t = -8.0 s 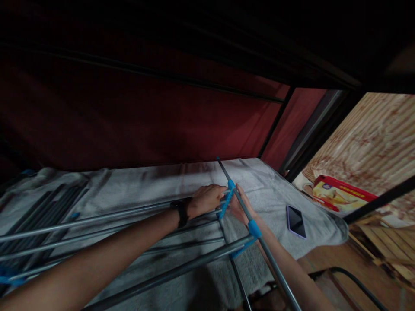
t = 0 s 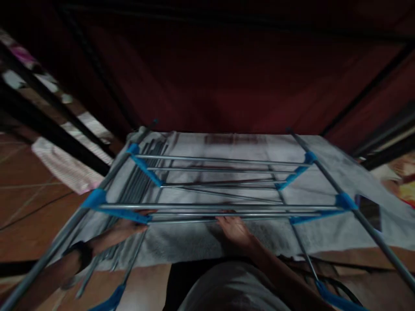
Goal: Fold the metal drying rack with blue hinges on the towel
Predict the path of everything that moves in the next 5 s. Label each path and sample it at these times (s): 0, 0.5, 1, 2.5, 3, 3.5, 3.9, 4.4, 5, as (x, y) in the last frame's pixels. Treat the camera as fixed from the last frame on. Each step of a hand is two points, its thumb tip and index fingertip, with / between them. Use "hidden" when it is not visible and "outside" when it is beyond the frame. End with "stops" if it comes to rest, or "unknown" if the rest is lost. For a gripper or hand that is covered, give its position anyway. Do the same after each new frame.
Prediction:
metal drying rack with blue hinges: (220, 194) (219, 199) (223, 201) (213, 190) (217, 191) (220, 192) (225, 186) (226, 190) (222, 192)
right hand: (219, 225)/(214, 219) (222, 228)/(213, 222) (221, 231)/(213, 226) (210, 228)/(211, 226) (211, 224)/(210, 220) (242, 226)/(235, 219) (296, 232)/(294, 223) (295, 227)/(289, 222) (290, 226)/(285, 219)

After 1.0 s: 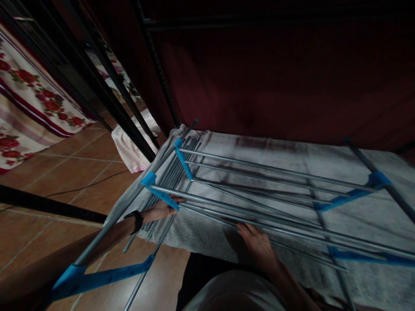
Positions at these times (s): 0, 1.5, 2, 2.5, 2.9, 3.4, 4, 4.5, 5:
metal drying rack with blue hinges: (250, 206) (241, 193) (245, 195) (248, 195) (254, 191) (254, 195) (250, 196) (246, 196) (246, 195)
right hand: (243, 235)/(235, 228) (232, 229)/(233, 228) (234, 225)/(234, 222) (268, 238)/(261, 229) (341, 269)/(338, 257) (340, 262)/(330, 252) (331, 258)/(325, 248) (328, 256)/(321, 245) (326, 257)/(320, 247)

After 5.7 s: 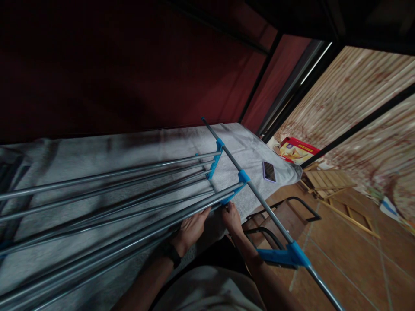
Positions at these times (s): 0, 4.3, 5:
metal drying rack with blue hinges: (149, 207) (160, 200) (155, 207)
left hand: (200, 218)/(212, 208) (22, 308)/outside outside
right hand: (226, 210)/(223, 207) (226, 207)/(228, 199) (185, 218)/(184, 213)

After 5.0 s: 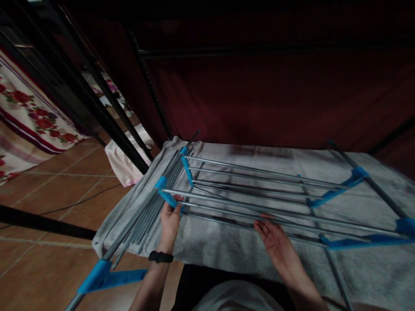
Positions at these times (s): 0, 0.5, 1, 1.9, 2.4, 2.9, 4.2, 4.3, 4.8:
metal drying rack with blue hinges: (246, 200) (258, 201) (251, 200) (247, 203) (246, 206) (247, 204) stops
right hand: (269, 224)/(267, 219) (271, 217)/(268, 216) (261, 215)/(259, 215) (252, 216)/(251, 217) (242, 214)/(241, 213) (244, 213)/(245, 210) (246, 215)/(244, 213) stops

